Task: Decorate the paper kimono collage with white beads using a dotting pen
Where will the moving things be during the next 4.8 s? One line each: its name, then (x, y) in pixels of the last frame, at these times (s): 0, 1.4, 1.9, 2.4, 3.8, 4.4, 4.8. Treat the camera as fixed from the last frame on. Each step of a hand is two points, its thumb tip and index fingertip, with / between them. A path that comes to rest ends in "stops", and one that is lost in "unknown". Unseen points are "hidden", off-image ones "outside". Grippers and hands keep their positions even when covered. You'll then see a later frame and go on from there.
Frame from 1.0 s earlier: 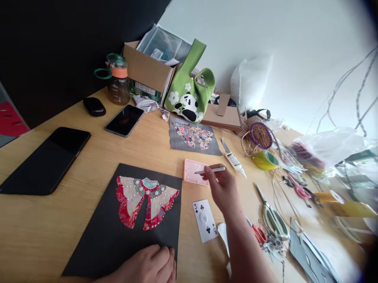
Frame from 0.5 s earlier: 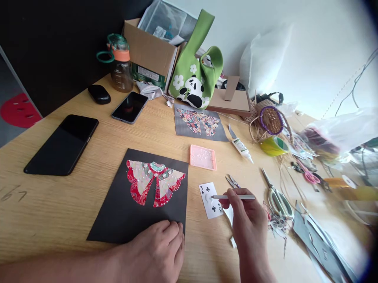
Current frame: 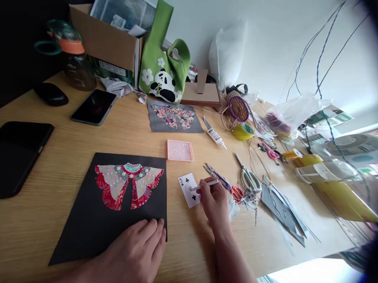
white dotting pen: (205, 185) (204, 184) (204, 185) (202, 186) (164, 197) stops
left hand: (161, 247)/(167, 233) (161, 248)/(168, 232) (161, 248)/(166, 234) (160, 247)/(166, 234) (145, 238)/(152, 245) (128, 224)/(145, 196) (125, 226)/(146, 208)
right hand: (202, 179)/(199, 190) (199, 181)/(198, 191) (198, 181)/(198, 192) (198, 179)/(198, 190) (158, 191)/(157, 200) (162, 192)/(159, 200) (162, 192)/(159, 201)

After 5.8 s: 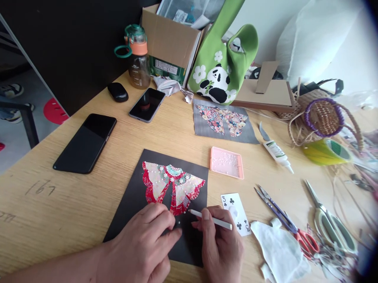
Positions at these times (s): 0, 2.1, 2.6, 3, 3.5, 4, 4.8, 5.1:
left hand: (164, 239)/(184, 232) (174, 236)/(180, 237) unknown

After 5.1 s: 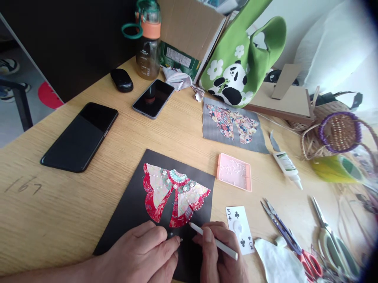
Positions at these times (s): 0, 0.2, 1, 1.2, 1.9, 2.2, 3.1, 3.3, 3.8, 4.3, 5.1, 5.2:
white dotting pen: (214, 240) (228, 256) (226, 249) (217, 246) (221, 240) stops
left hand: (169, 258)/(178, 260) (166, 263)/(179, 262) (158, 247)/(185, 252) (160, 246)/(186, 242) (172, 248)/(185, 232) (176, 247)/(186, 231) (178, 248)/(186, 232) (179, 248)/(187, 232) (177, 249)/(187, 230) (178, 248)/(188, 229) (175, 244)/(188, 227) (175, 243)/(189, 228)
right hand: (209, 230)/(202, 241) (221, 240)/(213, 250) (222, 240)/(216, 248) (213, 238)/(207, 244) (218, 230)/(211, 243) stops

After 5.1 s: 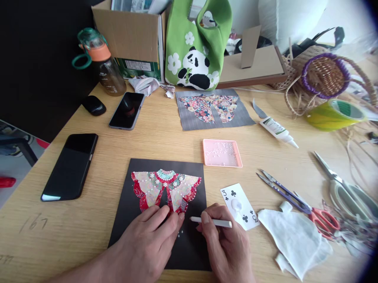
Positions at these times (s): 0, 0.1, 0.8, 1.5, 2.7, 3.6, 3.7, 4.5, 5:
white dotting pen: (211, 222) (211, 222) (217, 223) (222, 217) (222, 217) (222, 216) (221, 216) (286, 188) (252, 149)
left hand: (171, 237)/(183, 218) (170, 236)/(184, 219) (162, 225)/(161, 247) (168, 240)/(183, 226) (176, 233)/(187, 218) (176, 232)/(187, 219) (176, 233)/(187, 219) (162, 243)/(164, 259) (168, 246)/(173, 256)
right hand: (206, 214)/(204, 228) (206, 215)/(204, 229) (212, 216)/(209, 230) (212, 213)/(204, 203) (211, 213)/(204, 205) (212, 214)/(203, 205) (213, 215)/(203, 205) (276, 184)/(254, 171) (245, 145)/(243, 151)

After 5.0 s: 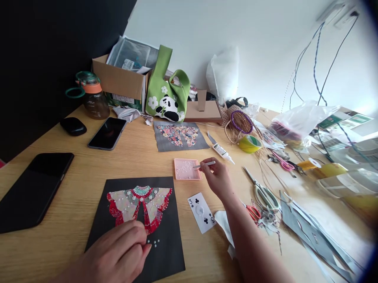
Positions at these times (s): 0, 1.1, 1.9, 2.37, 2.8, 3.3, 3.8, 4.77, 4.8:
white dotting pen: (205, 164) (199, 165) (197, 161) (195, 163) (198, 164) (194, 164) (196, 164) (208, 183) (208, 183)
pink bead tray: (187, 169) (191, 177) (189, 173) (186, 175) (189, 176) (186, 176) (188, 177) stops
left hand: (144, 248)/(149, 259) (142, 245)/(136, 263) (144, 247)/(137, 267) stops
right hand: (200, 162)/(200, 166) (189, 187)/(188, 170) (188, 187)/(188, 170) (187, 188)/(187, 171) (188, 189)/(187, 172) (187, 190)/(186, 172) (188, 191)/(185, 171) (205, 177)/(204, 187) (205, 178)/(204, 188)

